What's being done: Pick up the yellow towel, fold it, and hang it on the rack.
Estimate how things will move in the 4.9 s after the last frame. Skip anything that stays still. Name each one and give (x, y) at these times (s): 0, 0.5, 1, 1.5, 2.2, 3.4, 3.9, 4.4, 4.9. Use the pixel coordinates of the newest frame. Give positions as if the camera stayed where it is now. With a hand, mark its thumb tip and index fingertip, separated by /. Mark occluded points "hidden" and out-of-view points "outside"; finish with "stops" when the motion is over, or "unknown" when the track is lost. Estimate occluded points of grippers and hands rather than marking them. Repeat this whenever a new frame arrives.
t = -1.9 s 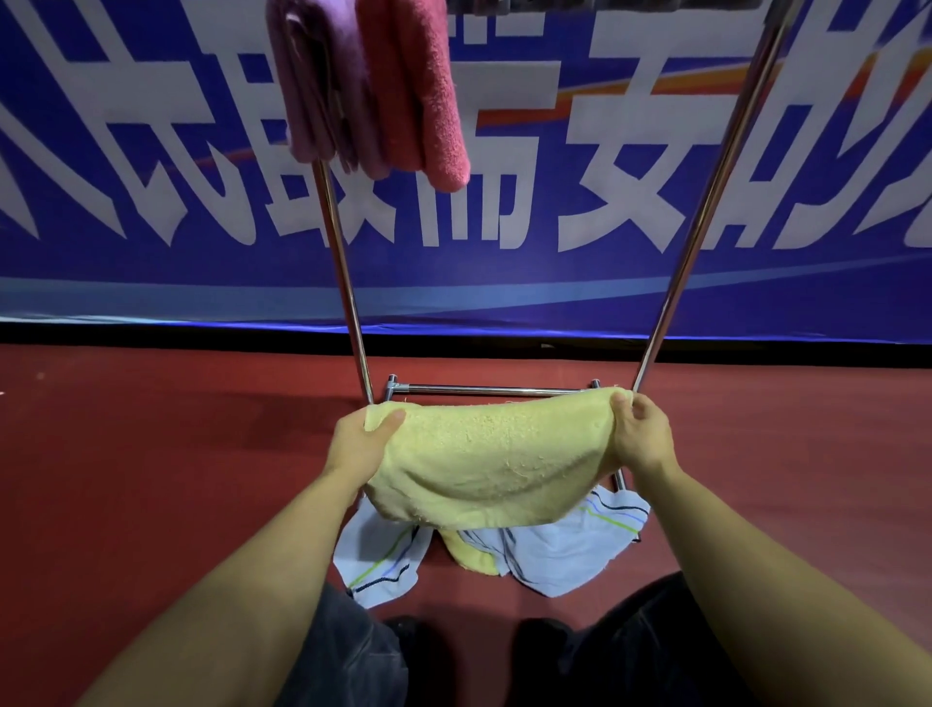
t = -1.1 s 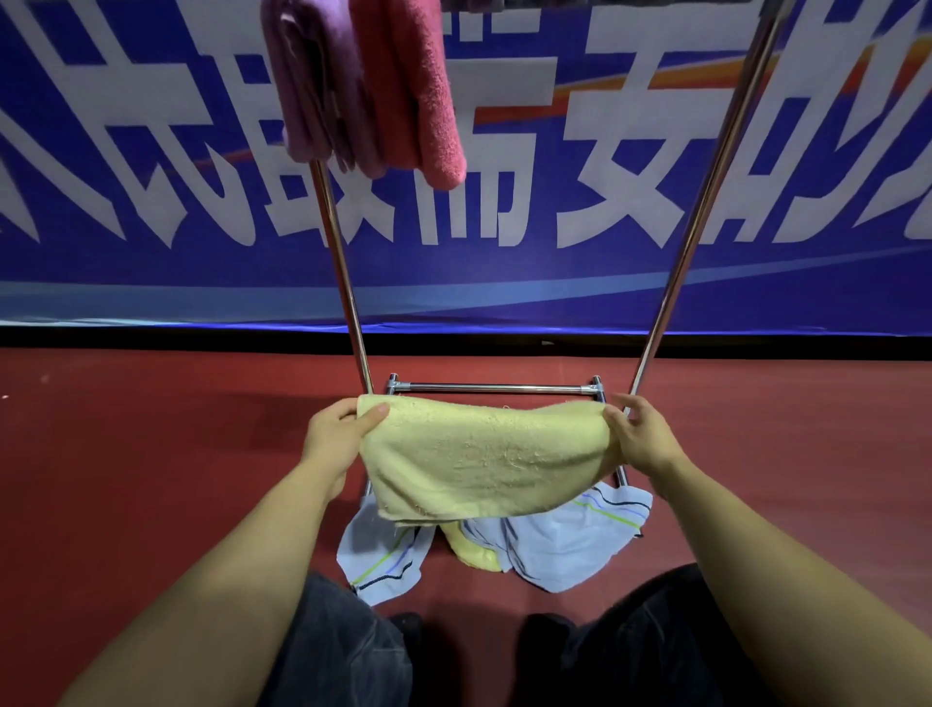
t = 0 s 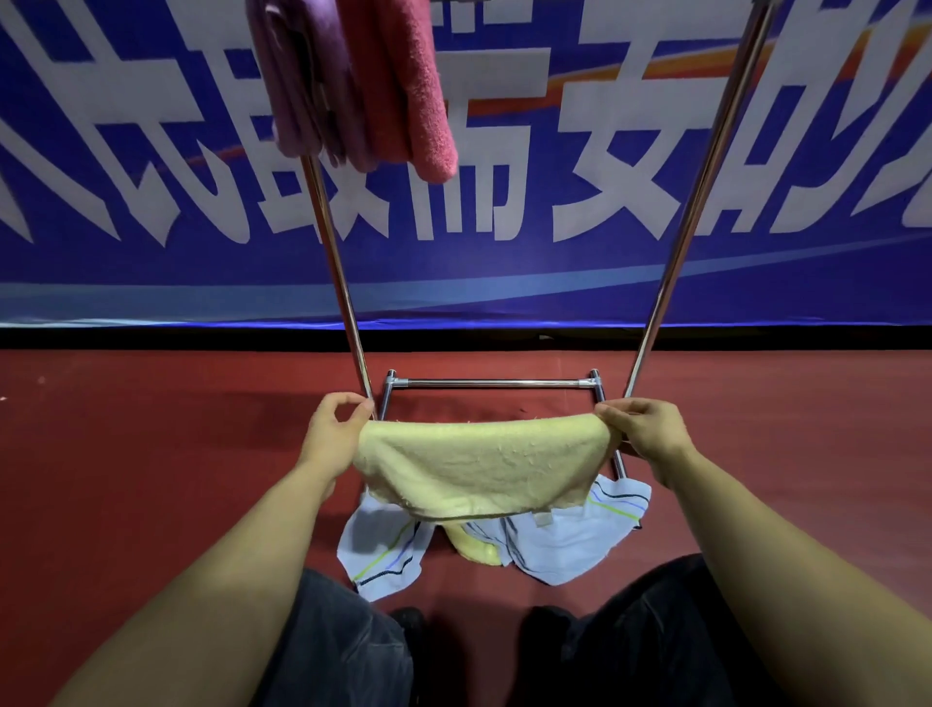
pale yellow towel: (485, 466) (494, 463) (498, 493) (491, 462) (496, 456) (496, 416) (497, 429) (497, 421) (494, 422)
left hand: (368, 403)/(368, 403) (407, 434)/(407, 426) (408, 481)/(397, 472) (389, 420)/(378, 441) (386, 393)/(386, 413) (372, 382)/(388, 393) (393, 407)/(391, 399) (406, 411)/(393, 381) (403, 411)/(399, 392)
right hand: (595, 410)/(596, 413) (582, 435)/(592, 438) (585, 485)/(619, 478) (593, 419)/(613, 450) (592, 395)/(596, 421) (635, 365)/(603, 400) (593, 407)/(596, 398) (595, 401)/(605, 376) (594, 405)/(598, 390)

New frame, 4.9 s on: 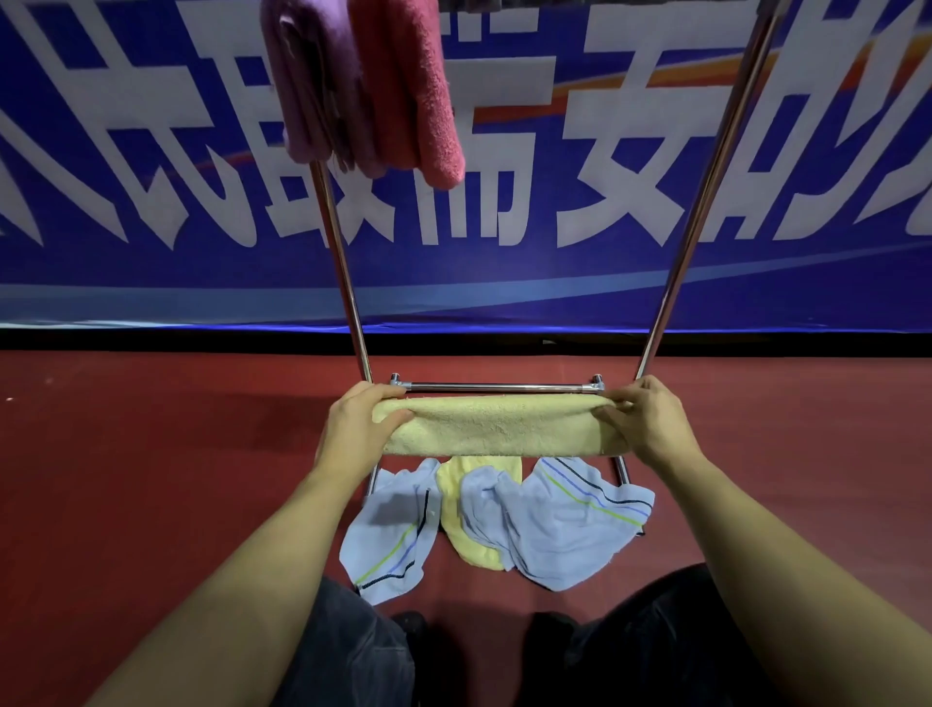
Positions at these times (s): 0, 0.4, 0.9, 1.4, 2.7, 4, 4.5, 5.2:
pale yellow towel: (498, 426) (496, 425) (498, 427) (498, 426) (440, 528) (486, 458) (500, 423) (508, 406)
left hand: (408, 414)/(404, 395) (400, 415)/(387, 417) (394, 385)/(392, 398) (383, 383)/(379, 397) (480, 484)/(462, 471) (463, 434)/(470, 434) (477, 359)/(497, 391) (478, 356)/(491, 372)
right hand: (598, 409)/(602, 395) (594, 405)/(611, 411) (605, 394)/(607, 405) (602, 385)/(614, 393) (489, 527)/(479, 476) (487, 386)/(484, 347) (506, 372)/(523, 330) (527, 352)/(528, 376)

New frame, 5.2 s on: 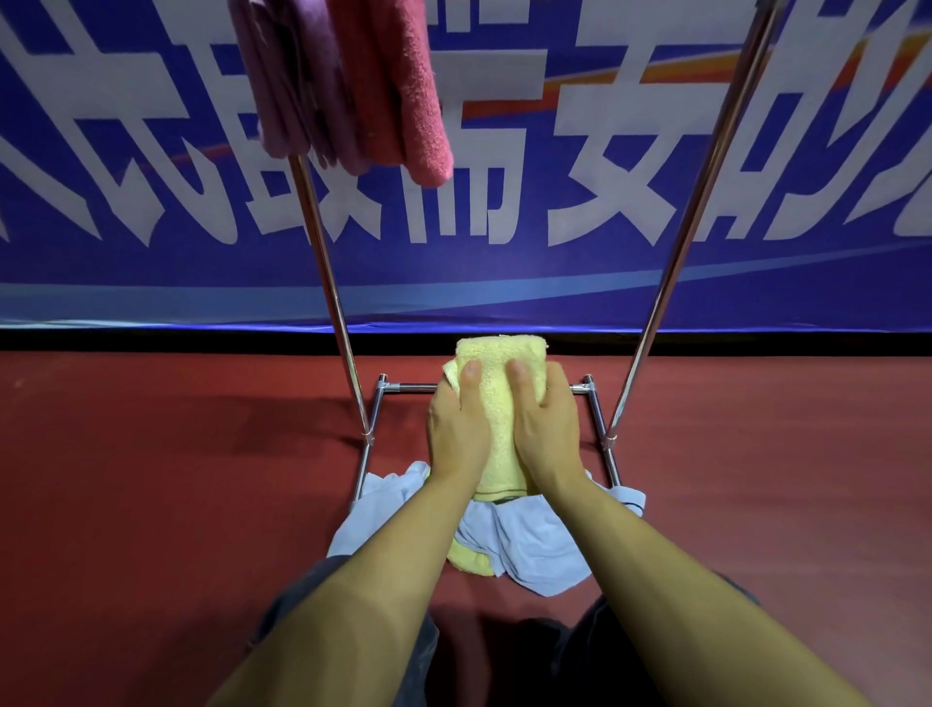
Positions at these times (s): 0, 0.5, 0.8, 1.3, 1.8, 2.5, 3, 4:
pale yellow towel: (498, 415) (495, 428) (506, 421) (510, 375) (507, 115) outside outside (476, 56)
left hand: (467, 363)/(481, 379) (473, 363)/(483, 391) (486, 365)/(507, 386) (503, 350)/(499, 341) (474, 58)/(492, 62) outside outside (459, 86)/(463, 44)
right hand: (518, 360)/(519, 384) (503, 374)/(500, 391) (515, 366)/(485, 391) (527, 330)/(498, 351) outside/(508, 41) outside outside (515, 72)/outside

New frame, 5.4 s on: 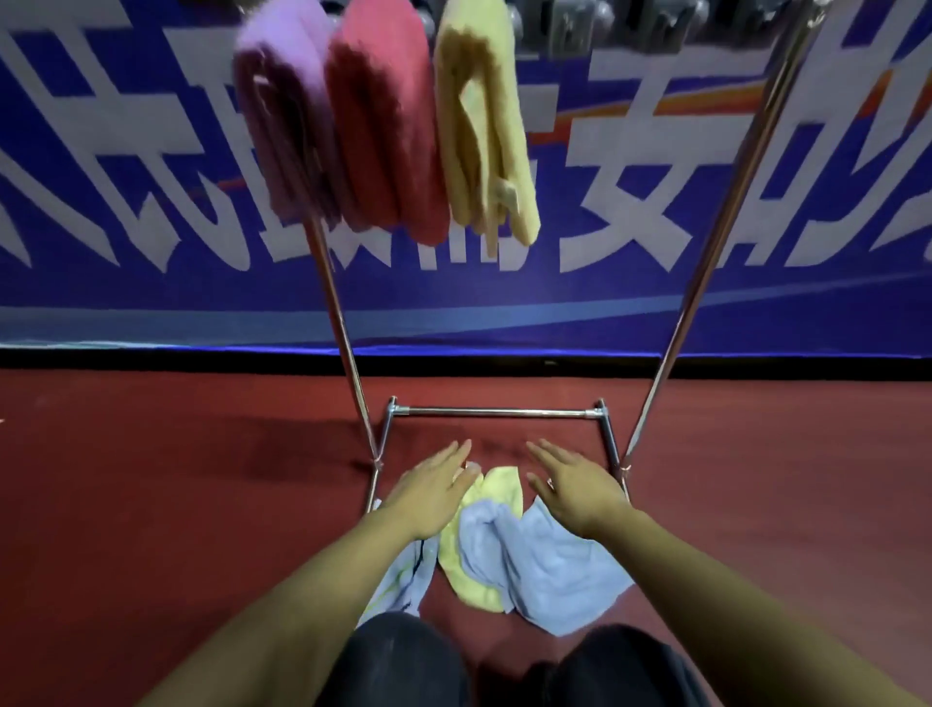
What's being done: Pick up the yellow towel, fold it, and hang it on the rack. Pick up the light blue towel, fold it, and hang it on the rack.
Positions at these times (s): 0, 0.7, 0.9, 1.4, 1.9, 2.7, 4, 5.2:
light blue striped towel: (546, 568) (546, 568) (559, 547) (529, 535) (509, 453) (509, 500) (471, 598) (453, 480)
left hand: (474, 465)/(467, 439) (485, 551)/(480, 540) (488, 548)/(476, 537) (491, 511)/(492, 509) (514, 452)/(511, 464) (457, 426)/(504, 450) (398, 416)/(393, 425) (420, 405)/(444, 443)
right hand: (529, 472)/(529, 439) (506, 565)/(506, 557) (508, 574)/(515, 568) (535, 504)/(531, 503) (494, 372)/(502, 343) (540, 422)/(504, 447) (511, 451)/(510, 472) (510, 511)/(460, 527)

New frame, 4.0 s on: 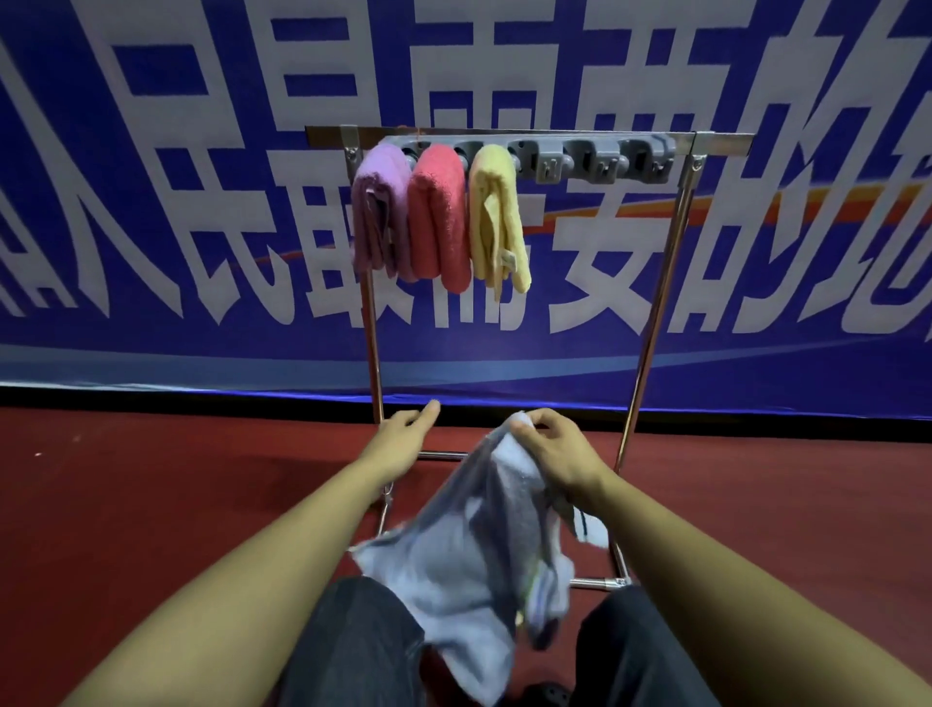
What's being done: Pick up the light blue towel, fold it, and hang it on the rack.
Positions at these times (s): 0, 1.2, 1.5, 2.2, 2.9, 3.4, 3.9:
light blue striped towel: (481, 554) (468, 463) (468, 482) (493, 493) (482, 489) (474, 500) (486, 484)
left hand: (437, 397)/(427, 416) (453, 387)/(466, 421) (470, 414)/(482, 432) (431, 418)/(428, 437) (396, 389)/(394, 406) (381, 387)/(384, 401) (388, 408)/(373, 389)
right hand: (513, 418)/(512, 434) (512, 459)/(475, 482) (494, 443)/(459, 471) (580, 427)/(572, 449) (602, 404)/(611, 419) (579, 443)/(581, 437) (595, 410)/(593, 420)

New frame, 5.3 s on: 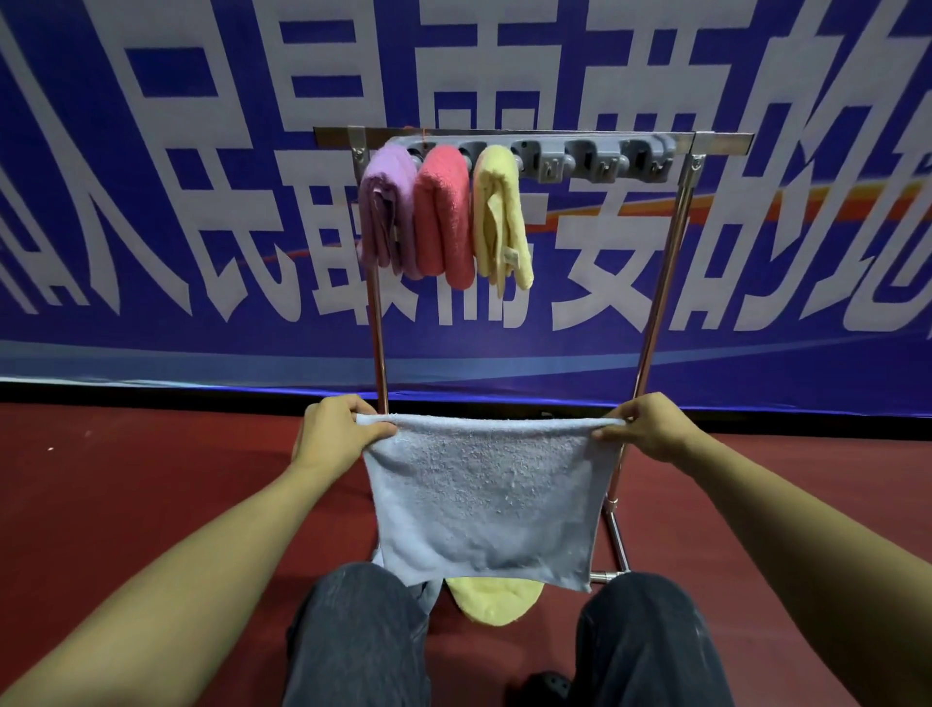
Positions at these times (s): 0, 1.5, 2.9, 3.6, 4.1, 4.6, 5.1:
light blue striped towel: (489, 499) (508, 517) (500, 454) (501, 457) (508, 478) (503, 499) (509, 479)
left hand: (394, 428)/(375, 424) (444, 434)/(441, 447) (495, 435)/(505, 441) (498, 430)/(506, 436) (441, 433)/(444, 436) (417, 445)/(418, 438) (417, 446)/(419, 441)
right hand: (593, 436)/(602, 432) (567, 435)/(576, 438) (501, 451)/(523, 411) (516, 432)/(525, 422) (580, 449)/(576, 445) (593, 458)/(594, 455) (601, 456)/(603, 450)

